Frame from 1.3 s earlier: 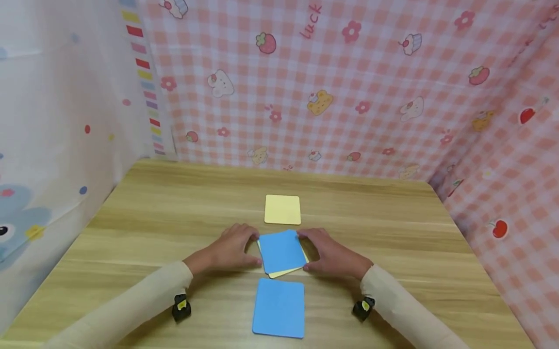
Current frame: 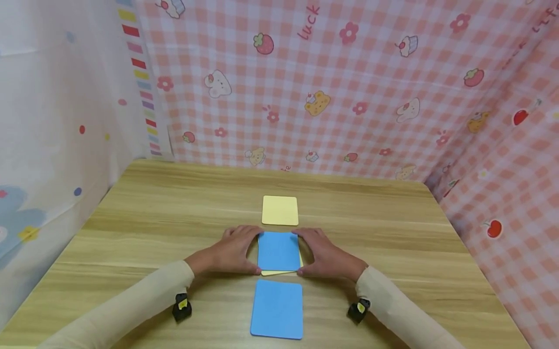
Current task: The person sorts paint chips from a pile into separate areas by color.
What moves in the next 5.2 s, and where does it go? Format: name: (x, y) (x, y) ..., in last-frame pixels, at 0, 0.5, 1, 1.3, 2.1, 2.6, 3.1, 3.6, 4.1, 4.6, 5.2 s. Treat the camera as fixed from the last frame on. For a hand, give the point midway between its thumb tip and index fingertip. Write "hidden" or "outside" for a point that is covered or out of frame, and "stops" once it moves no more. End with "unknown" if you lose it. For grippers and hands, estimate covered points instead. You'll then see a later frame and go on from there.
blue paint chip: (279, 251) (280, 244) (280, 247) (280, 255) (279, 286) (277, 302) (277, 306) stops
left hand: (264, 246) (263, 239) (262, 241) (262, 247) (260, 278) (259, 295) (259, 298) (259, 283) (260, 255) stops
right hand: (292, 247) (295, 243) (297, 245) (297, 252) (297, 282) (291, 296) (289, 301) (297, 289) (300, 262) (298, 251) (296, 261)

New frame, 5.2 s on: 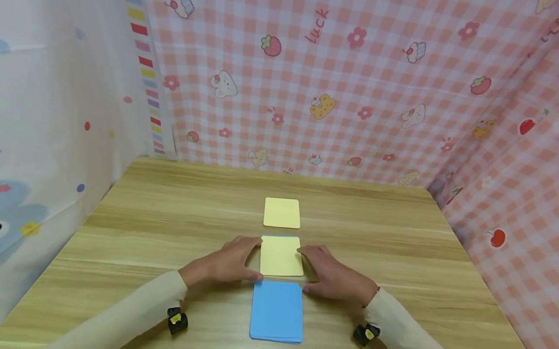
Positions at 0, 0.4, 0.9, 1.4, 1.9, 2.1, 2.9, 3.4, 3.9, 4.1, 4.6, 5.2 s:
yellow paint chip: (281, 256) (280, 255) (281, 254) (280, 253) (281, 253) (281, 253) (282, 230) (281, 216) (282, 208) stops
left hand: (262, 254) (262, 250) (263, 247) (264, 247) (262, 248) (264, 247) (263, 227) (263, 212) (266, 204) (268, 203) (265, 205) (266, 209)
right hand: (298, 264) (299, 258) (295, 251) (292, 250) (296, 249) (296, 249) (300, 228) (299, 215) (298, 207) (298, 207) (295, 208) (294, 211)

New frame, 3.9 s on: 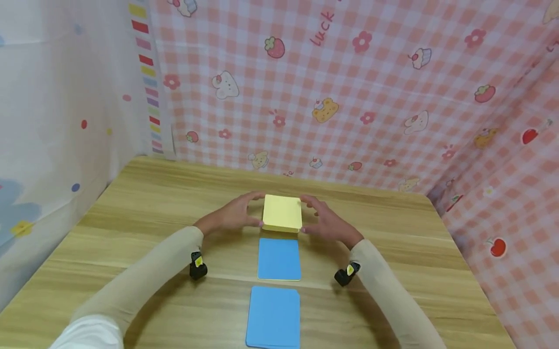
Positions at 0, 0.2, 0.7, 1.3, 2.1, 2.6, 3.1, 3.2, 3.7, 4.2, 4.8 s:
left hand: (265, 207) (267, 206) (264, 208) (265, 212) (264, 211) (257, 211) (253, 219) (252, 221) (256, 237) (260, 248) (263, 251)
right hand: (298, 211) (298, 211) (295, 211) (294, 214) (295, 215) (300, 220) (306, 234) (307, 238) (303, 252) (298, 253) (297, 254)

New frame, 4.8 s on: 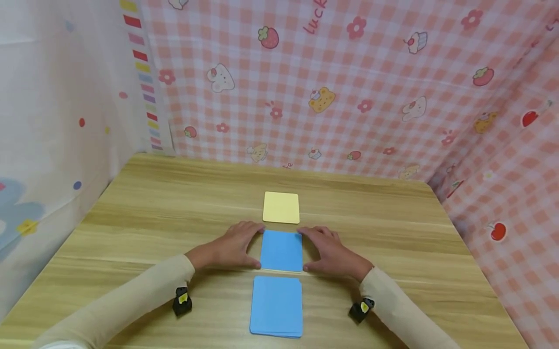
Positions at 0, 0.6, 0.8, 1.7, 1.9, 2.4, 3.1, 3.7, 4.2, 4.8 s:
blue paint chip: (281, 250) (283, 251) (283, 251) (283, 247) (283, 247) (283, 237) (281, 241) (281, 255) (280, 269) (280, 282)
left hand: (264, 243) (267, 243) (267, 243) (271, 244) (271, 243) (265, 231) (264, 234) (264, 247) (262, 261) (263, 274)
right hand: (298, 245) (292, 249) (292, 248) (295, 244) (295, 243) (297, 234) (298, 238) (298, 252) (297, 265) (297, 278)

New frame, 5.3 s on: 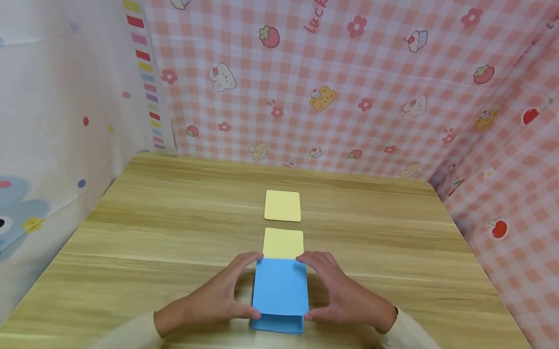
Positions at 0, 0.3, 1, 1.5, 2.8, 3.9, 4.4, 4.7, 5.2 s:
blue paint chip: (280, 286) (280, 293) (279, 297) (278, 299) stops
left hand: (264, 277) (264, 283) (264, 288) (263, 291) (262, 281) (258, 238) (259, 232) (257, 233) (264, 242)
right hand: (297, 282) (297, 289) (294, 294) (292, 296) (297, 290) (307, 252) (303, 244) stops

